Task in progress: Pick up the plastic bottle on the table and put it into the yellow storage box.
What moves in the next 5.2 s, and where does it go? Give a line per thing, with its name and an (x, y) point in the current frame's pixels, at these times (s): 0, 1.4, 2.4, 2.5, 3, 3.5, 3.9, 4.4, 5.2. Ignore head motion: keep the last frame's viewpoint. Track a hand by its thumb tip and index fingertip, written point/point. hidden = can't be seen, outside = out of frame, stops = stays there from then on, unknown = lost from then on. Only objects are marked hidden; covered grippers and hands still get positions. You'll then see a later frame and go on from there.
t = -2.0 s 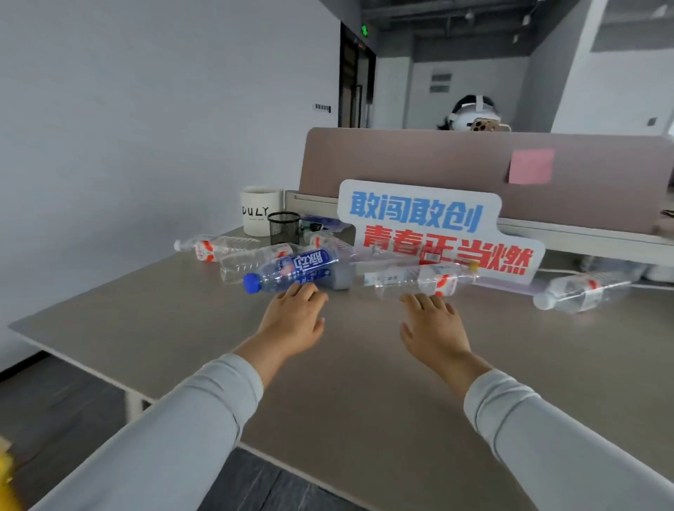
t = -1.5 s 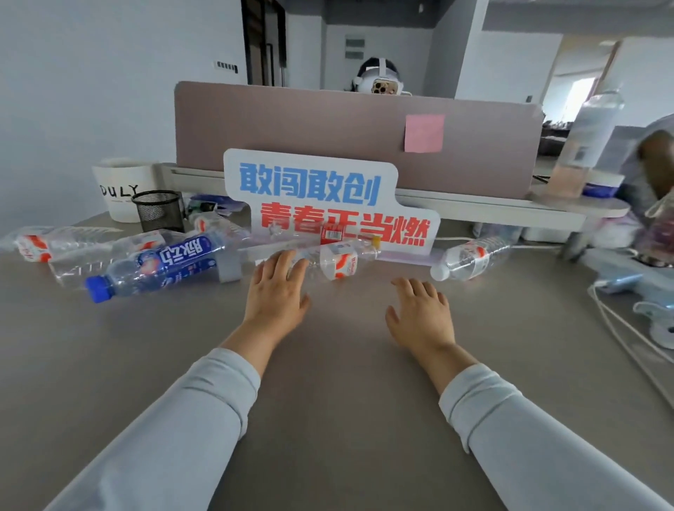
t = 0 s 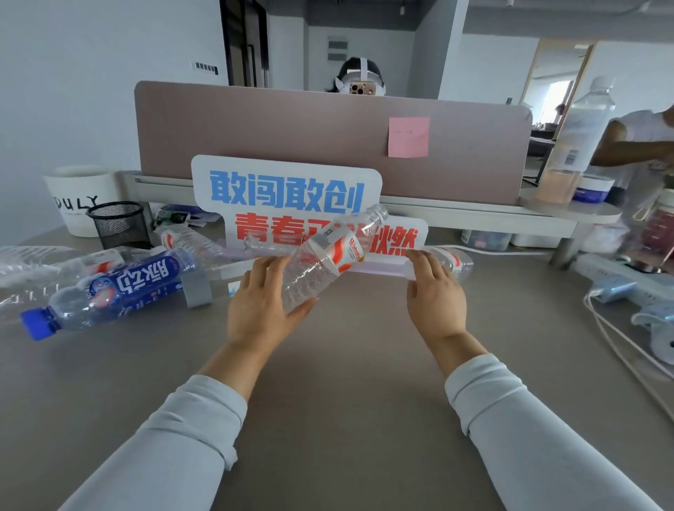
blue-label bottle with blue cap: (114, 292) (114, 292) (114, 292) (114, 292) (114, 292) (114, 292) (123, 286) (115, 268) outside
clear bottle with wide grey cap: (224, 281) (224, 281) (224, 281) (224, 281) (224, 281) (224, 281) (224, 281) (232, 276) (84, 265)

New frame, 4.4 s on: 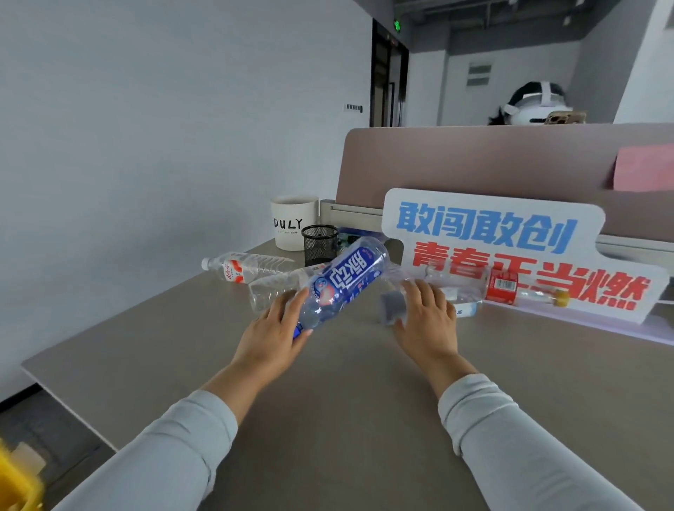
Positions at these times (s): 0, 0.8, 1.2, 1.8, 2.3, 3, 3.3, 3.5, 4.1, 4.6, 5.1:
blue-label bottle with blue cap: (340, 282) (283, 253) outside outside outside hidden hidden hidden hidden hidden hidden
clear bottle with wide grey cap: (434, 303) (347, 279) outside outside hidden hidden hidden hidden hidden hidden hidden
clear water bottle with red-white label: (284, 287) (284, 287) (284, 287) (284, 287) (284, 287) (284, 287) (284, 287) (284, 287) (284, 287) (319, 289) (319, 254)
left hand: (310, 335)/(305, 291) (253, 320)/(236, 275) outside unknown
right hand: (393, 318)/(405, 278) (327, 307)/(353, 257) outside outside outside outside (147, 337)/(143, 302) (245, 326)/(244, 296) (359, 313)/(359, 288) (373, 302)/(375, 280) (377, 297)/(389, 261)

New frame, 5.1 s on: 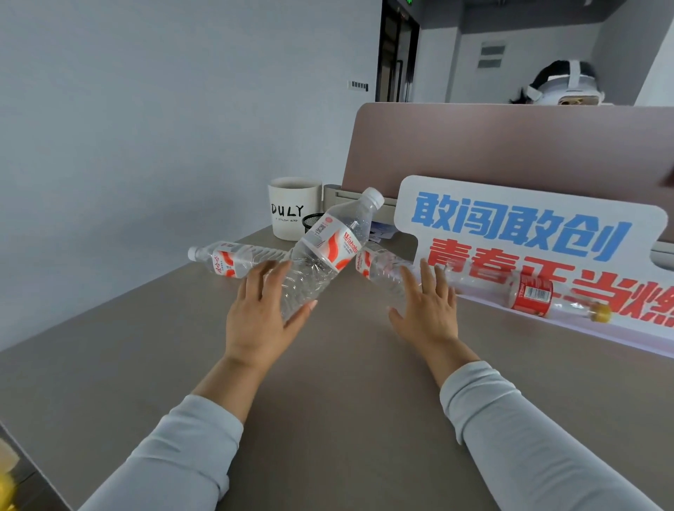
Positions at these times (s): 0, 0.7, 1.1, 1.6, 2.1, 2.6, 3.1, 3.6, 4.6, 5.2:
clear water bottle with red-white label: (324, 253) (305, 250) (78, 239) outside outside hidden hidden hidden hidden hidden
clear water bottle with red-white label: (388, 269) (398, 271) (189, 265) outside outside hidden hidden hidden hidden hidden
clear water bottle with red-white label: (240, 260) (240, 260) (240, 260) (240, 260) (240, 260) (240, 260) (240, 260) (240, 260) (259, 266) (315, 294)
left hand: (312, 300)/(287, 263) (297, 301)/(258, 268) (1, 336)/outside unknown
right hand: (388, 302)/(404, 261) (389, 286)/(419, 250) (172, 283)/(226, 218) outside outside outside outside (246, 332)/(249, 303) (334, 295)/(339, 271) (378, 296)/(378, 271)

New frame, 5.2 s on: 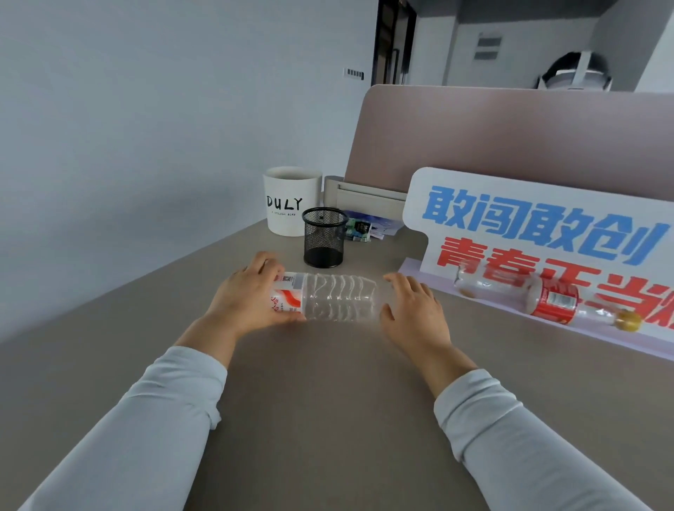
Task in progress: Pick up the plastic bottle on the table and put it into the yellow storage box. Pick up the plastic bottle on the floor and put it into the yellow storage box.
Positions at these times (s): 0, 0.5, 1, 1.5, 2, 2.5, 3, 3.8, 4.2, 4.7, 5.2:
clear water bottle with red-white label: (316, 297) (379, 267) (378, 257) (144, 206) outside outside outside outside stops
red-label bottle with yellow cap: (546, 298) (546, 298) (579, 345) (186, 300) hidden hidden outside hidden hidden hidden hidden
left hand: (303, 316)/(283, 269) (375, 306)/(358, 264) (393, 302)/(361, 262) (22, 328)/outside unknown
right hand: (388, 301)/(387, 273) (512, 327)/(541, 276) (503, 337)/(525, 291) (243, 318)/(286, 242) unknown

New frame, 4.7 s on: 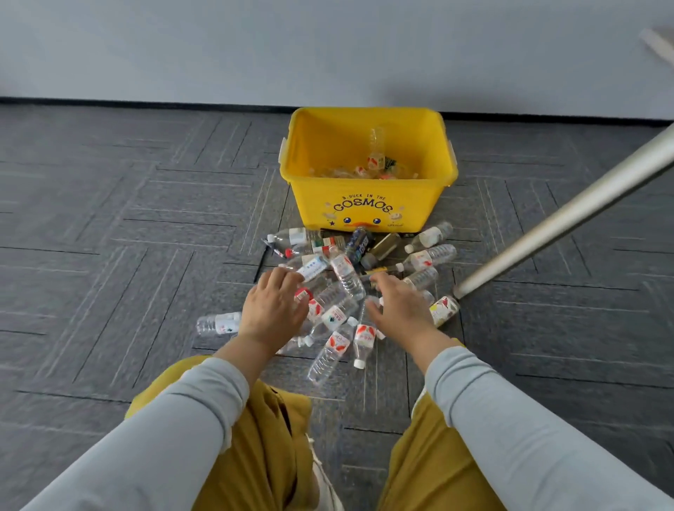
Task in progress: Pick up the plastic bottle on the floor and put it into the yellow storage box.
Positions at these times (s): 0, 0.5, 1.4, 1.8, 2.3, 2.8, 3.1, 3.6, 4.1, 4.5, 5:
clear water bottle with white-green label: hidden (230, 392) (230, 392) (230, 392) (230, 392) (235, 371) (260, 338) (276, 325) (294, 248) (315, 214) (318, 198)
clear water bottle with red-white label: (332, 352) (332, 352) (332, 352) (332, 352) (332, 352) (332, 352) (331, 349) (336, 346) (351, 251) (384, 240) (352, 133)
left hand: (306, 300)/(297, 286) (232, 309)/(225, 295) (230, 336)/(226, 322) (240, 375)/(232, 360) (250, 390)/(238, 367) (257, 376)/(247, 360) (271, 345)/(254, 317) (276, 333)/(259, 313) (292, 259)/(272, 237) (316, 216)/(292, 198) (322, 195)/(300, 178)
right hand: (367, 295)/(372, 275) (296, 298)/(301, 279) (273, 332)/(276, 318) (277, 348)/(280, 337) (290, 358)/(293, 343) (305, 355)/(315, 335) (312, 358)/(339, 337) (321, 349)/(352, 336) (340, 274)/(361, 256) (373, 247)/(398, 238) (382, 183)/(403, 175)

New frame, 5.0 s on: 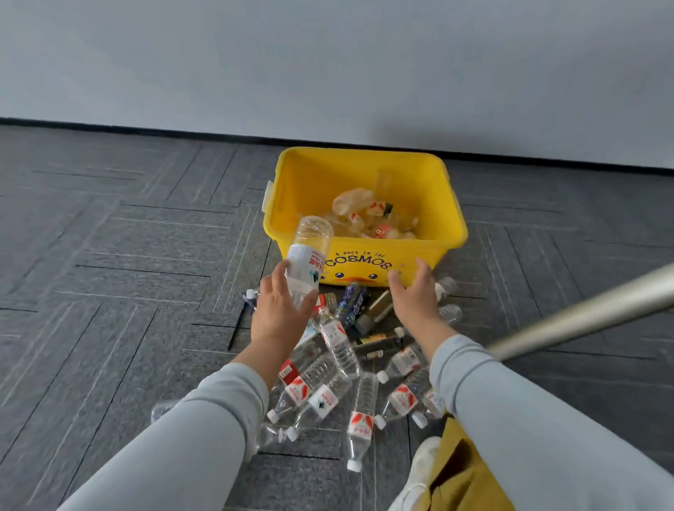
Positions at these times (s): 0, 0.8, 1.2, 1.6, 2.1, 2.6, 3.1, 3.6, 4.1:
clear water bottle with white-green label: (306, 259) (359, 207) stops
clear water bottle with red-white label: (246, 437) (246, 437) (246, 437) (246, 437) (246, 437) (254, 435) (298, 383) (311, 363) (317, 305)
clear water bottle with red-white label: (362, 418) (362, 418) (362, 418) (362, 418) (362, 418) (362, 418) (362, 416) (369, 407) (399, 340)
left hand: (315, 288)/(286, 261) (360, 279)/(337, 241) (296, 371)/(285, 339) (255, 429)/(249, 397) (246, 449)/(254, 407) (254, 448)/(257, 411) (296, 402)/(283, 371) (312, 379)/(296, 352) (324, 321)/(299, 294)
right hand: (392, 270)/(417, 256) (414, 311)/(433, 288) (363, 372)/(377, 346) (308, 408)/(318, 387) (291, 416)/(301, 396) (297, 408)/(303, 390) (350, 427)/(374, 408) (356, 414)/(385, 396) (386, 346)/(418, 330)

